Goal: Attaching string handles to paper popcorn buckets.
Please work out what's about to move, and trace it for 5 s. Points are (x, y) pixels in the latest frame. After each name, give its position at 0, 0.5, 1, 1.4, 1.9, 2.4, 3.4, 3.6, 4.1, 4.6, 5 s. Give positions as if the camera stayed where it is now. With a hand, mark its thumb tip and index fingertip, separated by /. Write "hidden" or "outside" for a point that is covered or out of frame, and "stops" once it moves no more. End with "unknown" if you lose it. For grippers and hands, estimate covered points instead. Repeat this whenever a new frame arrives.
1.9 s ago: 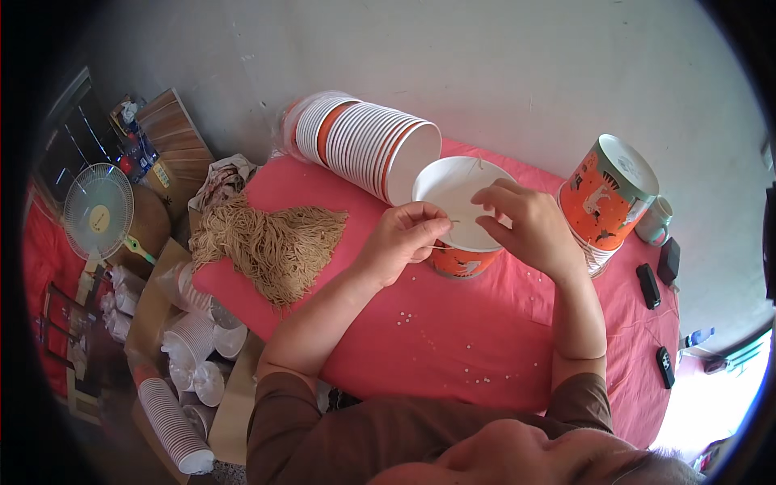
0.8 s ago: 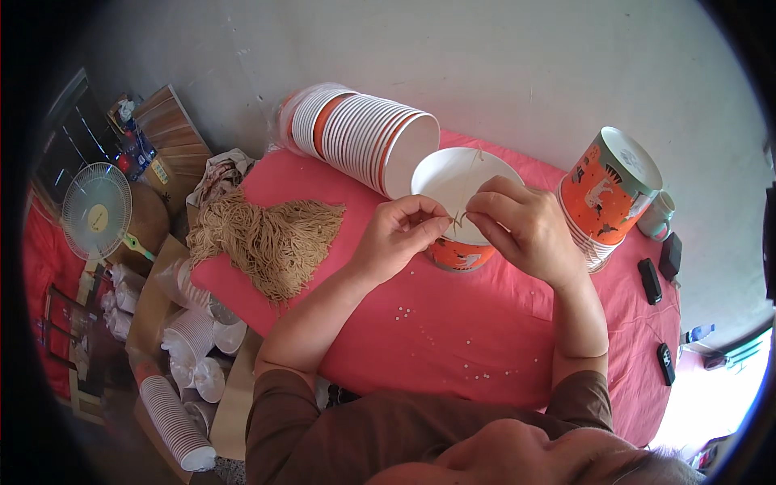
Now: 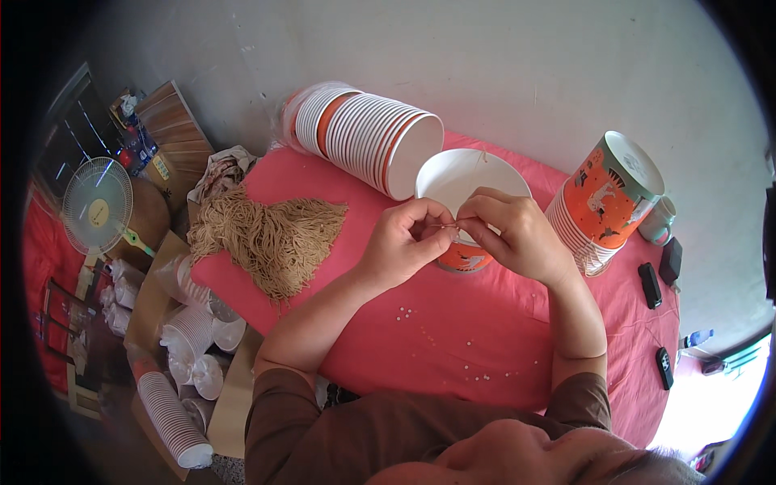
left hand: (451, 232)/(451, 229) (444, 229)/(444, 223) (448, 229)/(446, 223) (440, 222)/(443, 218) (437, 220)/(440, 223) (432, 214)/(441, 218) (444, 223)/(447, 219) (445, 223)/(447, 217) (436, 214)/(437, 210) (437, 215)/(436, 213) (437, 217)/(435, 217)
right hand: (469, 225)/(469, 218) (462, 227)/(461, 227) (462, 224)/(462, 230) (456, 225)/(462, 208) (456, 231)/(456, 224) (459, 232)/(462, 220) (461, 224)/(467, 217) (462, 224)/(468, 217) (474, 217)/(476, 211) (487, 208)/(487, 205) (489, 209)/(489, 205)

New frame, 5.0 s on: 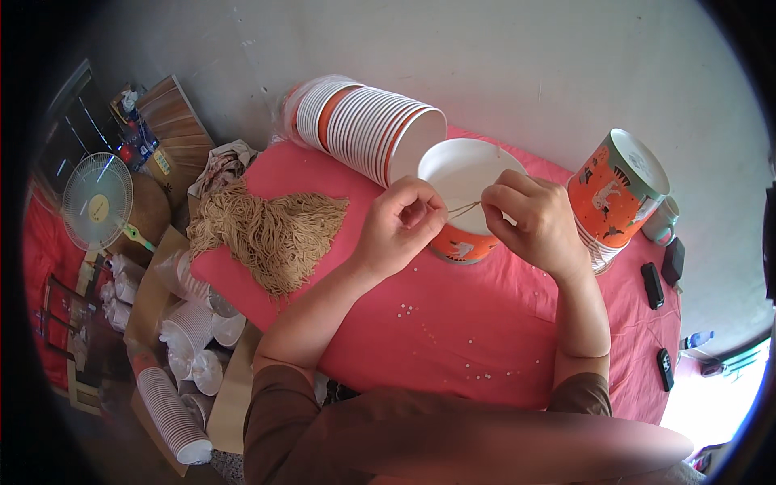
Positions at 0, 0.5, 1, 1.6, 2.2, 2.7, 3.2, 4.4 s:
orange paper popcorn bucket: (472, 201) (472, 201) (472, 201) (472, 201) (472, 201) (472, 201) (472, 201) (526, 212)
tan string handle: (464, 207) (462, 226) (457, 218) (490, 189) (485, 191) (488, 191) (485, 198) hidden
left hand: (441, 213)/(439, 212) (456, 228)/(454, 219) (446, 222)/(443, 218) (437, 220)/(432, 218) (429, 217)/(428, 211) (437, 231)/(440, 221) (432, 229)/(438, 215) (401, 173)/(402, 164)
right hand: (494, 205)/(495, 202) (474, 235)/(475, 222) (473, 227)/(471, 215) (545, 164)/(551, 162) (541, 162)/(544, 159) (542, 163)/(546, 160) (541, 179)/(543, 175) (569, 180)/(563, 150)

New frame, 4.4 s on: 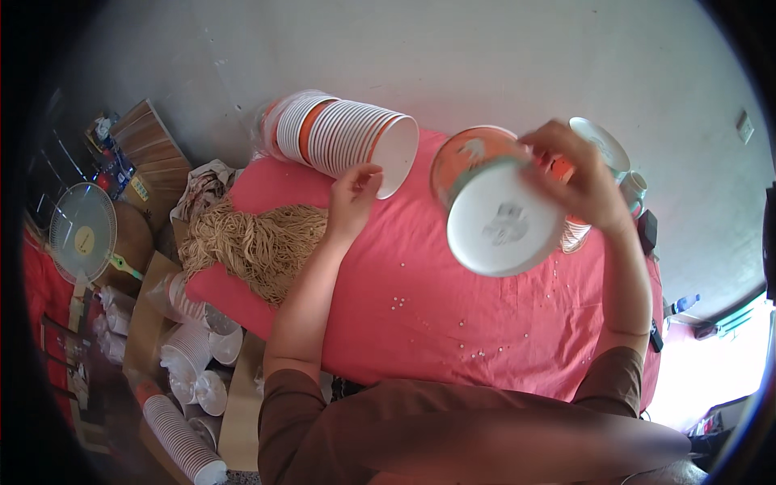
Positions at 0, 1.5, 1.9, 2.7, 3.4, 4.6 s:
orange paper popcorn bucket: (495, 200) (587, 168) (584, 168) (585, 169) (582, 156) (580, 156)
right hand: (532, 170)/(524, 145) (628, 142)/(621, 143) (625, 142)/(619, 149) (625, 144)/(617, 147) (622, 135)/(615, 136) (625, 116)/(625, 110)

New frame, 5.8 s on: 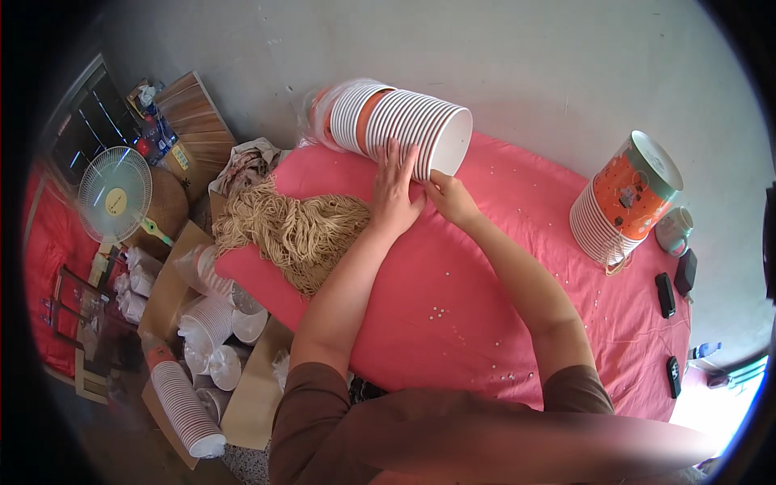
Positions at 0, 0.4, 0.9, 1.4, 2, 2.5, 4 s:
orange paper popcorn bucket: (449, 143) (450, 141) (466, 148) (457, 146) (500, 162) (499, 213) (512, 222)
left hand: (423, 192)/(414, 145) (417, 192)/(415, 146) (419, 195)/(417, 146) (425, 194)/(435, 152) (425, 193)/(427, 152) (419, 173)/(440, 163) (358, 208)/(357, 203)
right hand: (425, 184)/(423, 184) (432, 181)/(433, 181) (453, 192)/(453, 187) (436, 188)/(438, 180) (507, 204)/(510, 196) (509, 268)/(509, 263) (486, 260)/(506, 259)

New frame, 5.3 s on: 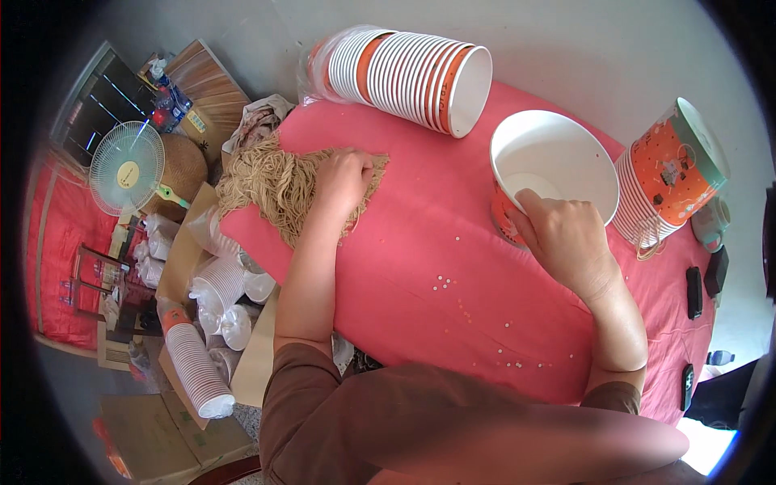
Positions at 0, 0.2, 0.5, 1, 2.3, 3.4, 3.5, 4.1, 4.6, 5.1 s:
orange paper popcorn bucket: (550, 177) (550, 177) (551, 178) (553, 180) (536, 189) (531, 190) (531, 190) (531, 190) (531, 190) (530, 198)
tan string handle: hidden hidden hidden (392, 235) (439, 222) (482, 200) (501, 188) (592, 205) (458, 225) (477, 234)
left hand: (366, 170)/(367, 167) (366, 166)/(365, 164) (448, 206)/(449, 202) (481, 233)/(483, 231) (481, 211)/(470, 202) (477, 218)/(467, 182) (474, 217)/(465, 182) (456, 202)/(461, 195) (444, 207)/(461, 196) (458, 227)/(460, 226)
right hand: (516, 212)/(535, 216) (515, 212)/(534, 217) (511, 213)/(534, 215) (513, 214)/(533, 216) (503, 200)/(495, 194) (543, 166)/(540, 162) (577, 145)/(567, 142) unknown

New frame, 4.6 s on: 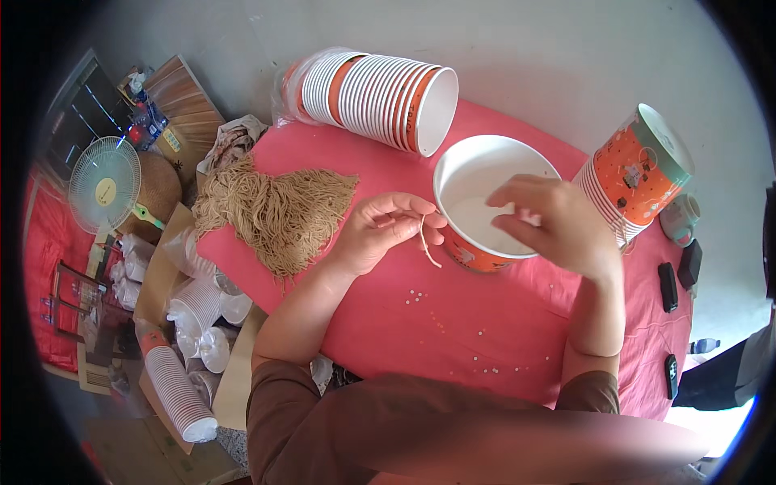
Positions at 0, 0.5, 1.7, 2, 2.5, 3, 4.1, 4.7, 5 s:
orange paper popcorn bucket: (495, 202) (495, 209) (488, 201) (480, 198) (496, 180) (506, 188) (491, 199) stops
tan string handle: (427, 238) (444, 246) (435, 202) (414, 200) (426, 151) (418, 163) (478, 211) (456, 197) (463, 194)
left hand: (412, 221)/(428, 210) (427, 240)/(428, 238) (403, 190)/(410, 195) (391, 170)/(400, 174) (422, 135)/(432, 140) (401, 149)/(413, 150) (465, 220)/(467, 214) (449, 198)/(456, 197) (452, 199)/(457, 197)
right hand: (505, 217)/(499, 202) (465, 253)/(451, 239) (468, 227)/(464, 229) (468, 228)/(465, 225) (473, 226)/(478, 214) (483, 219)/(490, 212) (486, 195)/(483, 189) (484, 195)/(478, 181) (487, 191)/(487, 183)

